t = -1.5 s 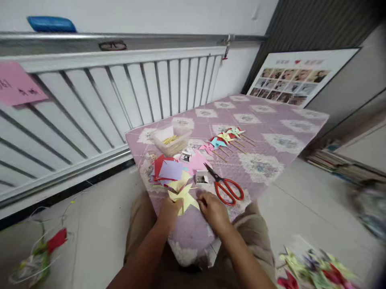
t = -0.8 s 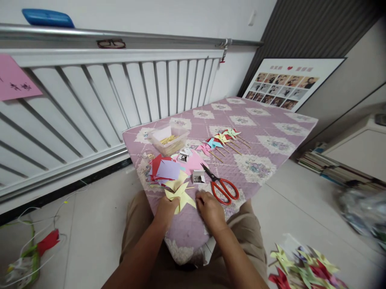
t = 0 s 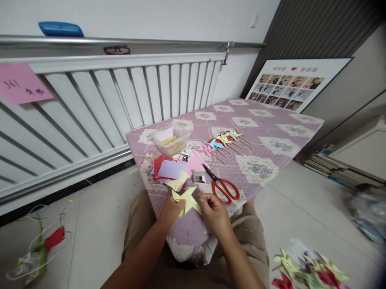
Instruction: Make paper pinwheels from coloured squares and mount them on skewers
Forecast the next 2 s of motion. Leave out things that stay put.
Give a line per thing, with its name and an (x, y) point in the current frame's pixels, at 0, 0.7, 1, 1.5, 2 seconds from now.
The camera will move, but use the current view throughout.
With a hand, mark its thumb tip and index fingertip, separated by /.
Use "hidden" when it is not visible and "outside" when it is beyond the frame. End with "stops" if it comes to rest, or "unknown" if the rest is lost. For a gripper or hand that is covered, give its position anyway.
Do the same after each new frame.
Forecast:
yellow paper pinwheel: (186, 200) (191, 207) (192, 207) (195, 208) (195, 211)
left hand: (185, 201)/(187, 202) (192, 208)/(194, 208) (192, 209)/(195, 209) (192, 210)/(193, 212) (192, 212)/(191, 211)
right hand: (201, 198)/(200, 200) (198, 210)/(195, 211) (199, 210)/(197, 212) (198, 209)/(206, 207) (198, 212)/(198, 215)

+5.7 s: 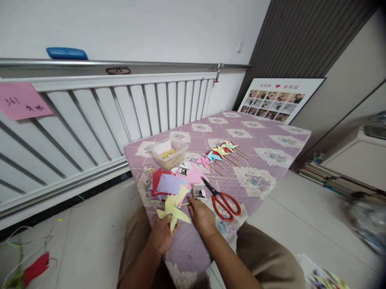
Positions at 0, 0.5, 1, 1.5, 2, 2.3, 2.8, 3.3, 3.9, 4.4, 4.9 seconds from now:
yellow paper pinwheel: (173, 211) (170, 212) (167, 212) (171, 212) (171, 212) (169, 212) (169, 212) (169, 213) (180, 219) (191, 224) (202, 217)
wooden skewer: (186, 204) (186, 212) (194, 213) (192, 214) (195, 220) (196, 219) (196, 218) (198, 218) (203, 216) (218, 217) (227, 221)
right hand: (191, 206)/(188, 200) (194, 212)/(191, 215) (205, 219)/(203, 223) (202, 219)/(200, 222) (200, 221)/(198, 222) (202, 220)/(201, 222) (204, 219)/(205, 225) (206, 220)/(205, 224) (209, 216)/(209, 219) (223, 210)/(221, 215) (227, 212)/(225, 216)

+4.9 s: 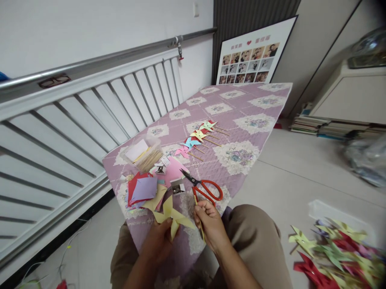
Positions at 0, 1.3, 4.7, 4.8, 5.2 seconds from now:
yellow paper pinwheel: (173, 217) (186, 219) hidden (134, 247) (126, 266)
wooden skewer: (198, 214) (204, 241) (173, 247) (157, 248) (136, 260)
left hand: (174, 217)/(171, 215) (186, 218)/(187, 216) unknown
right hand: (195, 204)/(198, 208) (190, 222)/(195, 224) (168, 230)/(171, 238) (152, 242)/(156, 249) (131, 263)/(139, 271)

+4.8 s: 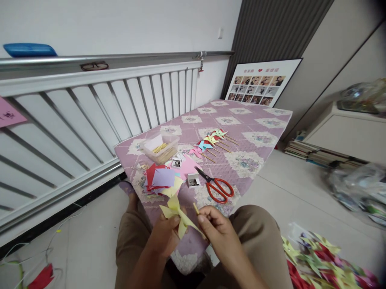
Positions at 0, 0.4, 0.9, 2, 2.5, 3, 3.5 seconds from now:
yellow paper pinwheel: (179, 217) (177, 229) stops
wooden skewer: (201, 218) (185, 224) (181, 225) stops
left hand: (180, 216)/(181, 214) (177, 223)/(175, 227) (176, 223)/(173, 225) (175, 225)/(173, 228) (176, 222)/(172, 229) (179, 225)/(173, 228) (180, 223)/(175, 226)
right hand: (198, 213)/(198, 220) (183, 225)/(187, 234) (179, 228)/(185, 237) (181, 228)/(186, 239) (183, 230)/(187, 240) stops

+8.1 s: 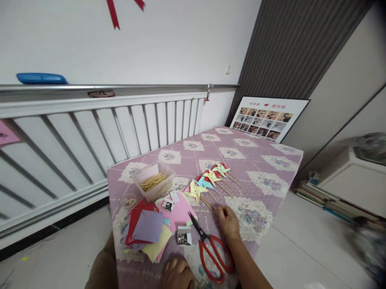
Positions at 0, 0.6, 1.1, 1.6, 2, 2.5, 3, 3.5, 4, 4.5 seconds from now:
purple paper square: (148, 226) (148, 226) (148, 226) (149, 225) (149, 224) (148, 225) (147, 225) (142, 214) (155, 241) (167, 277)
left hand: (188, 282)/(194, 281) (185, 284)/(190, 280) (133, 237)/(138, 226) (142, 229)/(137, 215) (142, 226)/(138, 216) (144, 223)/(145, 210) (143, 216)/(143, 213) (133, 212)/(128, 213) (144, 235)/(140, 239) (153, 272)/(156, 262)
right hand: (219, 208)/(218, 210) (185, 260)/(185, 260) (176, 265)/(174, 266) (175, 264)/(173, 266) (174, 265)/(173, 267) (175, 264)/(173, 267) (175, 264)/(173, 268) (175, 265)/(172, 268) (176, 265)/(176, 260) (170, 288)/(169, 278)

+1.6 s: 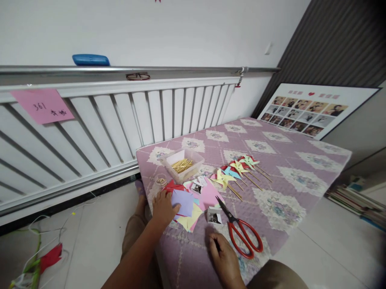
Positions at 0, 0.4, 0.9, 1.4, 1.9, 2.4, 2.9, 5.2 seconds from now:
purple paper square: (183, 203) (183, 202) (182, 203) (182, 203) (182, 193) (197, 216) (214, 245) (198, 241)
red-handled scissors: (238, 227) (238, 227) (238, 227) (238, 227) (238, 227) (238, 227) (238, 227) outside
left hand: (178, 205)/(171, 194) (178, 203)/(172, 194) (179, 201)/(178, 190) (178, 195)/(177, 192) (173, 190)/(169, 190) (188, 210)/(183, 212) (203, 239)/(200, 233) (195, 243)/(194, 240)
right hand: (211, 238)/(208, 240) (211, 238)/(208, 240) (211, 238)/(208, 240) (211, 238)/(208, 241) (211, 238)/(208, 241) (217, 238)/(213, 235) (221, 254)/(215, 247) outside

